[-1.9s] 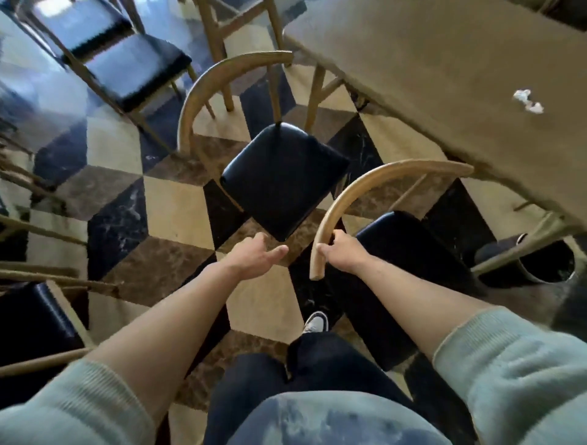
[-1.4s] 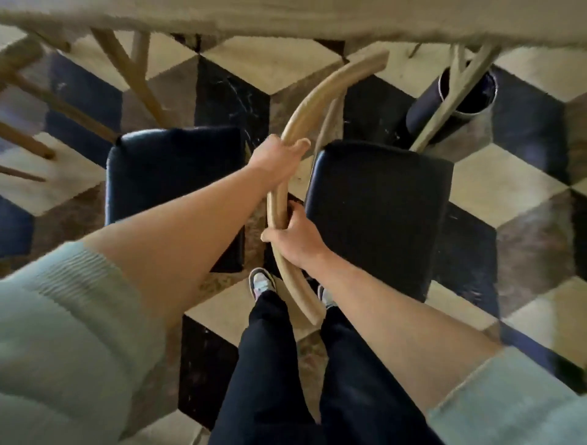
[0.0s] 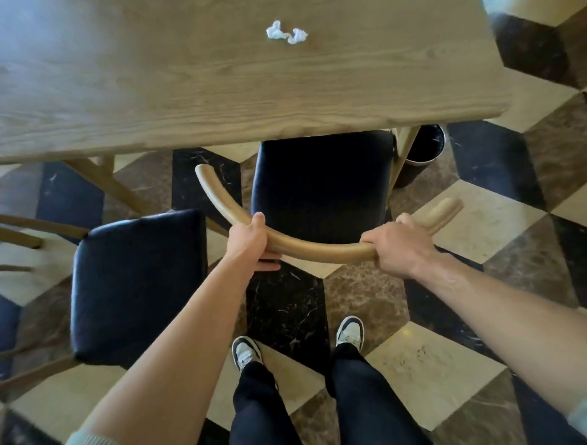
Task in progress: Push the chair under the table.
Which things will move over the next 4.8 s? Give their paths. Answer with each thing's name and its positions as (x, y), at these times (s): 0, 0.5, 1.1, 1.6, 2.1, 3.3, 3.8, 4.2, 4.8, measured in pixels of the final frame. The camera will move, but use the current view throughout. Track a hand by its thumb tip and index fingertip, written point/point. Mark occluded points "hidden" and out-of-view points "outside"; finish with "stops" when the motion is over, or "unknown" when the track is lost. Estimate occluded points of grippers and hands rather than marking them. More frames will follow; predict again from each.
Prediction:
wooden chair with black seat: (321, 197) (333, 181) (340, 168) (340, 168) (340, 168) (340, 168) (340, 168) hidden hidden
wooden chair with black seat: (133, 284) (133, 284) (133, 284) (118, 281) (94, 292) (101, 197) outside hidden hidden
left hand: (260, 216)/(257, 227) (312, 191)/(314, 220) (121, 252)/(134, 273) outside outside (47, 223)/(58, 234) outside outside outside
right hand: (376, 252)/(368, 255) (431, 205)/(424, 201) (187, 244)/(187, 238) outside outside (159, 231)/(152, 221) outside outside outside

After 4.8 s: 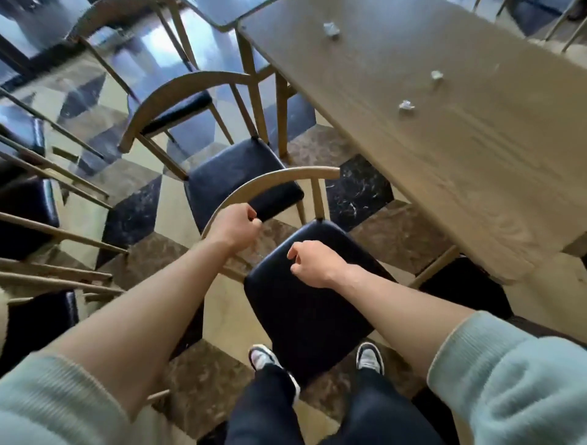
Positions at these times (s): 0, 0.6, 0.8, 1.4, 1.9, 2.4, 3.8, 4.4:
wooden chair with black seat: (307, 294) (312, 274) (312, 265) (334, 234) (336, 226) (357, 217) (364, 200) (364, 200)
wooden chair with black seat: (229, 165) (229, 165) (229, 165) (229, 165) (229, 165) (229, 165) (229, 165) (238, 174)
left hand: (259, 219)/(258, 219) (291, 175)/(294, 171) (285, 170)/(287, 167) (268, 169)/(264, 170) (258, 178)/(251, 179) (290, 188)/(284, 190) (177, 91)/(177, 103) (187, 80)/(186, 77)
right hand: (293, 266)/(290, 257) (208, 211)/(220, 224) (205, 213)/(218, 224) (235, 244)/(239, 229) (256, 254)/(253, 238) (310, 259)/(311, 254) (193, 131)/(202, 131) (141, 105)/(158, 120)

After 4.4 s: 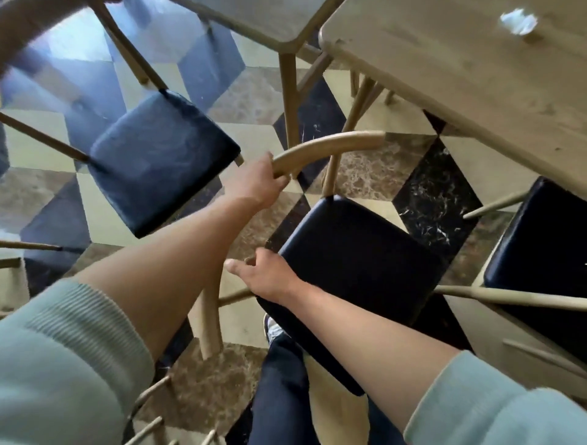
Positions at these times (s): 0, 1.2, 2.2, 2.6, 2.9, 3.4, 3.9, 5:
wooden chair with black seat: (344, 266) (412, 183) (270, 88) stops
wooden chair with black seat: (156, 156) (156, 156) (156, 156) (156, 156) (159, 159) (163, 154) (177, 95) (233, 115)
left hand: (288, 177)/(275, 168) (368, 175)/(353, 183) (84, 120)/(93, 157) outside outside outside outside outside/(44, 8)
right hand: (230, 259)/(250, 260) (449, 257)/(441, 252) (154, 135)/(152, 111) (48, 64)/(53, 52) outside/(17, 44) outside outside/(4, 49) (79, 10)/(87, 12)

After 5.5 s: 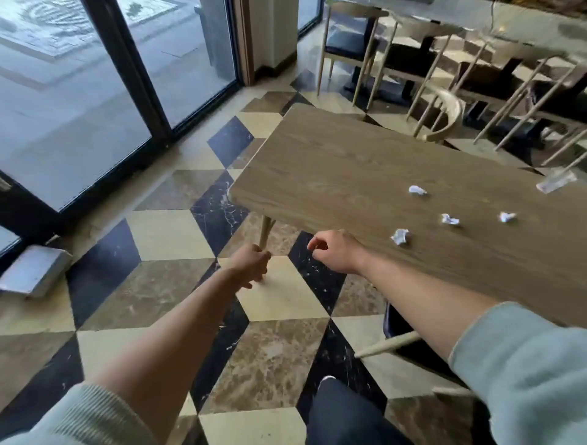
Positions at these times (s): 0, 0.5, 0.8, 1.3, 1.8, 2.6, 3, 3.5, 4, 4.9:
wooden chair with black seat: (440, 119) (440, 119) (440, 119) (440, 119) (440, 119) (440, 119) (394, 125) (398, 134) (405, 138) (364, 133)
left hand: (265, 257)/(267, 265) (174, 143)/(174, 150) (174, 101)/(175, 107) (238, 47)/(238, 54) (320, 21)/(320, 27) (433, 51)/(431, 57) (461, 81)/(460, 92) (447, 120)/(450, 130) (458, 119)/(461, 129) (393, 104)/(399, 113)
right hand: (317, 252)/(310, 251) (220, 146)/(218, 148) (211, 111)/(210, 114) (257, 64)/(256, 67) (331, 39)/(330, 42) (425, 69)/(425, 77) (447, 85)/(437, 100) (451, 101)/(444, 113) (436, 94)/(437, 106) (349, 98)/(349, 102)

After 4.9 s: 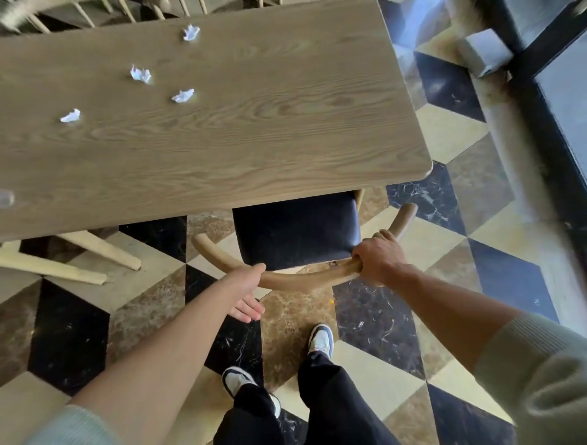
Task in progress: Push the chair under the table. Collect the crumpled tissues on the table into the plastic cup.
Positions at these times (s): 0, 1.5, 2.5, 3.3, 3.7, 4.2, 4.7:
wooden chair with black seat: (298, 239) hidden hidden hidden (251, 256) stops
crumpled white tissue: (71, 116) (82, 112) (58, 98) (17, 169) outside outside outside
crumpled white tissue: (183, 95) (153, 78) (68, 98) outside (0, 187) (44, 204) (7, 218)
crumpled white tissue: (140, 74) (130, 68) (57, 90) outside outside (24, 201) outside
crumpled white tissue: (191, 33) (191, 33) (64, 95) outside outside (36, 203) (2, 218)
left hand: (265, 265)/(253, 290) (77, 108)/(76, 104) (53, 97)/(47, 83) outside outside (36, 229)/(44, 236) (60, 298)/(66, 286)
right hand: (363, 270)/(358, 264) (146, 79)/(143, 72) (53, 98)/(57, 95) outside outside (28, 208)/(23, 205) outside

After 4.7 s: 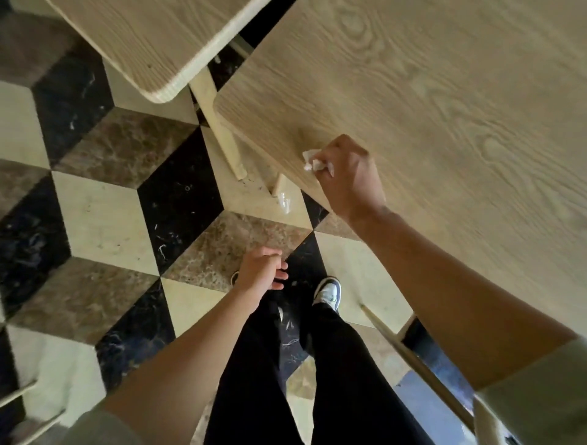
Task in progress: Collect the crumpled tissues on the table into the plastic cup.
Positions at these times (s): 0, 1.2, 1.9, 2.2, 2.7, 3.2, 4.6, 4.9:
clear plastic cup: (284, 199) (273, 208) (166, 270) outside outside outside outside outside
crumpled white tissue: (312, 161) (290, 194) (231, 281) (141, 271) outside outside outside outside
crumpled white tissue: (319, 165) (290, 194) (231, 281) (140, 271) outside outside outside outside
crumpled white tissue: (319, 165) (290, 194) (231, 281) (140, 271) outside outside outside outside
crumpled white tissue: (319, 165) (286, 197) (220, 279) (112, 275) outside outside outside outside
left hand: (274, 267)/(283, 255) (290, 205)/(277, 194) (233, 289)/(232, 276) (156, 277)/(145, 255) outside outside outside outside
right hand: (322, 164)/(311, 163) (289, 193)/(291, 194) (239, 273)/(230, 282) (143, 270)/(140, 266) outside outside outside outside

